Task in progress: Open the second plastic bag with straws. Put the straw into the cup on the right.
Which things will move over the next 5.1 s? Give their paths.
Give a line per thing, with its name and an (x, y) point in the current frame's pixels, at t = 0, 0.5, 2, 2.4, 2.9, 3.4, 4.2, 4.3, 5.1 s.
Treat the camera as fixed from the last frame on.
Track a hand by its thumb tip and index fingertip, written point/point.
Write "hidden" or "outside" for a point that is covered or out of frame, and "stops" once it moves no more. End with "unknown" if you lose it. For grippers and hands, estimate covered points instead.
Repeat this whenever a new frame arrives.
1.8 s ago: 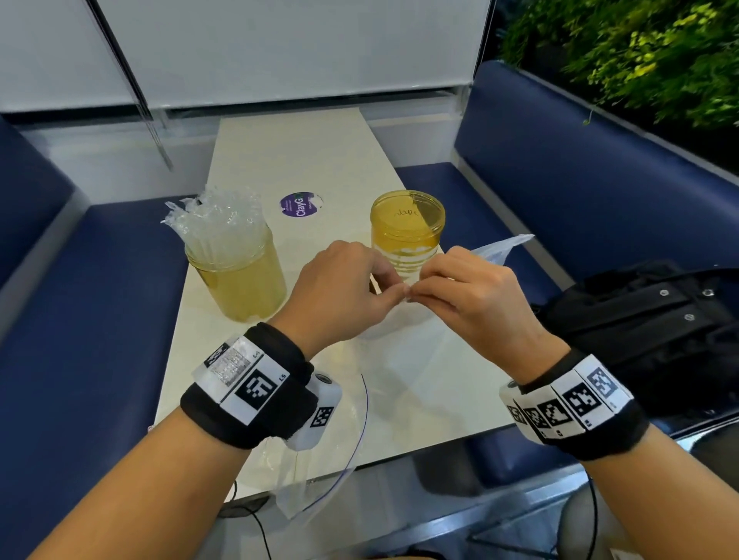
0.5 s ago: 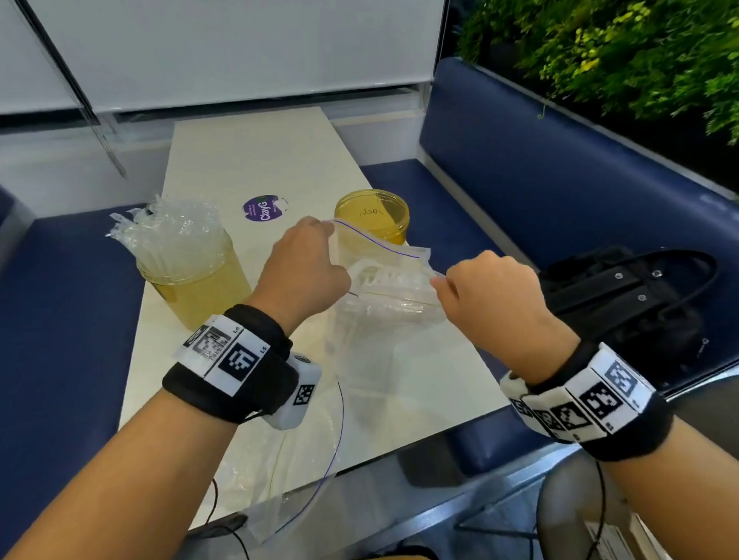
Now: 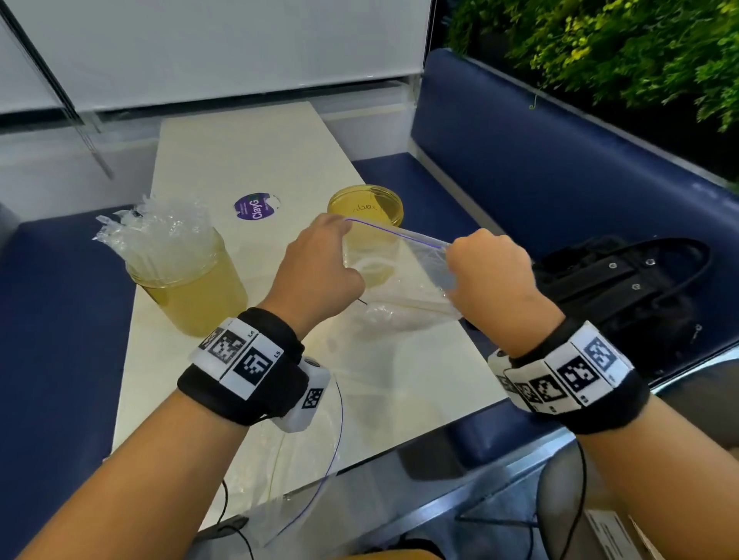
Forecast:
clear zip plastic bag: (398, 283) (418, 313) (398, 337) (396, 330) (384, 307) (375, 286) (377, 286) (379, 283) (386, 268)
bundle of wrapped straws: hidden hidden (353, 212) (449, 65) outside (387, 136) (362, 185) stops
left hand: (345, 275)/(352, 224) (375, 317)/(389, 245) (378, 264)/(357, 244) (384, 292)/(357, 241) (333, 289)/(335, 242) (313, 269)/(319, 220) (324, 255)/(331, 207) (332, 253)/(334, 205) (354, 263)/(357, 212)
right hand: (469, 283)/(466, 274) (374, 329)/(408, 305) (319, 225)/(313, 231) (380, 101)/(368, 134) outside (352, 124)/(356, 130) (362, 153)/(371, 164) (365, 180)/(402, 203) (372, 299)/(383, 281)

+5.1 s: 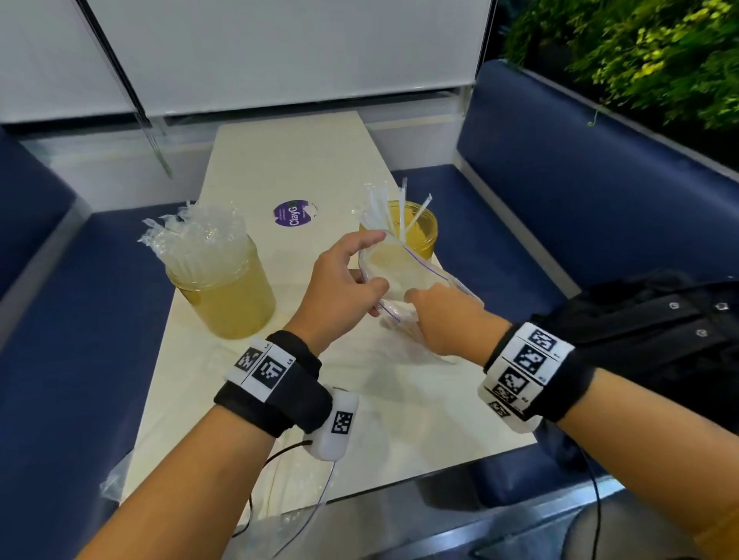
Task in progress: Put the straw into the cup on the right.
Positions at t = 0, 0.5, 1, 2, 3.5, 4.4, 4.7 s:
clear zip plastic bag: (410, 294) (417, 301) (435, 330) (422, 319) (403, 294) (393, 303) (402, 331)
bundle of wrapped straws: hidden hidden (410, 263) (426, 168) (387, 219) stops
left hand: (377, 287)/(385, 235) (381, 289)/(390, 236) (449, 301)/(410, 253) (412, 284)/(385, 240) (354, 270)/(367, 223) (362, 294)/(378, 246) (381, 298)/(377, 252)
right hand: (394, 323)/(408, 304) (427, 317)/(419, 301) (435, 244)/(415, 233) (400, 101)/(404, 137) (378, 171)/(391, 153) (389, 349)/(399, 323) (399, 323)/(399, 304)

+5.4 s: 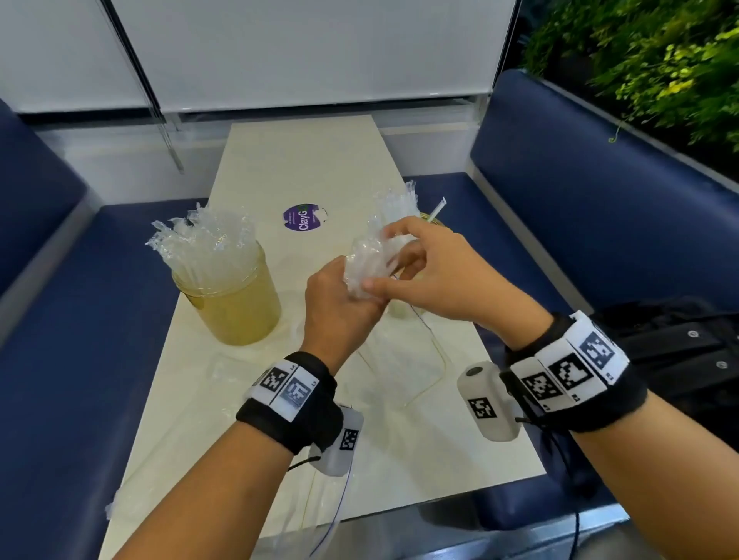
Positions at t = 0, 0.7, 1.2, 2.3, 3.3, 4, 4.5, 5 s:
clear zip plastic bag: (402, 352) (394, 362) (402, 331) (390, 316) (404, 320) (406, 316) (414, 311) (416, 329)
bundle of wrapped straws: (372, 271) (375, 258) (464, 123) (441, 176) (405, 221) (398, 230) stops
left hand: (389, 284)/(376, 288) (396, 290)/(372, 262) (402, 312)/(366, 262) (358, 283)/(344, 252) (373, 284)/(366, 259) (368, 282)/(365, 252) (369, 308)/(383, 251) (366, 326)/(400, 272)
right hand: (363, 287)/(377, 233) (343, 238)/(343, 244) (468, 41)/(468, 53) (444, 126)/(455, 115) (383, 209)/(401, 196) (379, 204)/(380, 189) (371, 337)/(391, 313) (411, 357)/(408, 347)

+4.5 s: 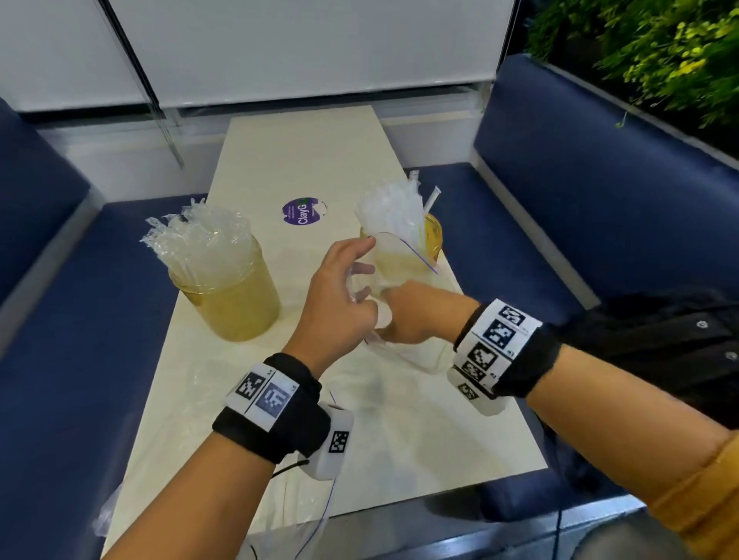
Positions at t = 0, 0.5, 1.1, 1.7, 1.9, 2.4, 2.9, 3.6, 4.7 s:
clear zip plastic bag: (410, 306) (411, 324) (401, 324) (406, 330) (401, 332) (402, 332) (400, 329) (402, 324) (410, 317)
bundle of wrapped straws: hidden hidden (450, 230) (432, 164) (412, 186) (414, 207) (406, 201) hidden hidden
left hand: (363, 303)/(378, 244) (361, 322)/(395, 266) (358, 300)/(367, 258) (374, 304)/(387, 265) (365, 306)/(378, 268) (368, 303)/(379, 265) (365, 300)/(375, 261) (361, 297)/(372, 261) (365, 287)/(377, 251)
right hand: (367, 332)/(389, 307) (409, 352)/(406, 341) (488, 264)/(484, 260) (406, 171)/(399, 184) (391, 186)/(399, 194) (401, 167)/(419, 157) (381, 186)/(417, 148) (390, 181)/(390, 178) (372, 184)/(381, 189)

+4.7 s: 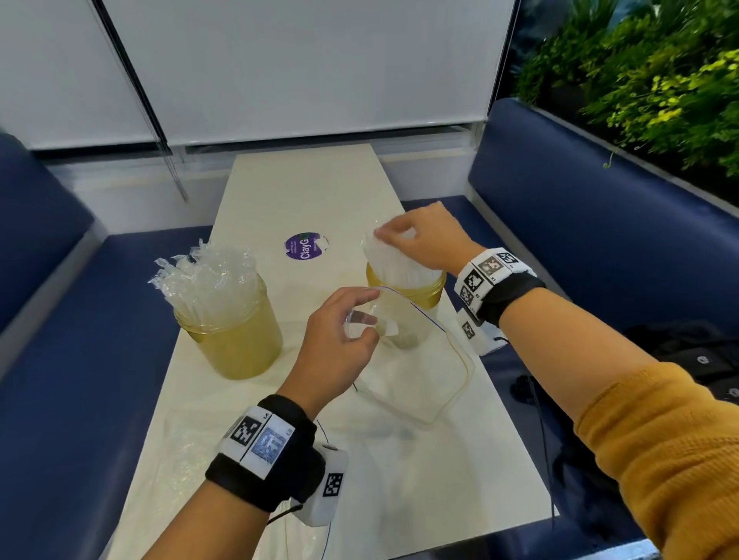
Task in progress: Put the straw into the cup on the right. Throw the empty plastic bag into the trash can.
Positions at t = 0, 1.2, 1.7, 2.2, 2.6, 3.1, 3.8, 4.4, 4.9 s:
clear zip plastic bag: (416, 360) (400, 333) (332, 417) (252, 517) (210, 517) (227, 512) (248, 484) (220, 469) (183, 459)
clear zip plastic bag: (194, 473) (194, 473) (194, 473) (194, 473) outside outside (207, 530) (175, 517) (111, 462)
left hand: (371, 330)/(382, 294) (342, 341)/(359, 269) (68, 391)/(86, 375) (108, 528)/(115, 543) (122, 469)/(149, 493) (129, 514)/(141, 518) (61, 463)/(65, 464) (160, 507)/(103, 463) (40, 477)/outside
right hand: (376, 228)/(384, 231) (426, 308)/(422, 316) unknown

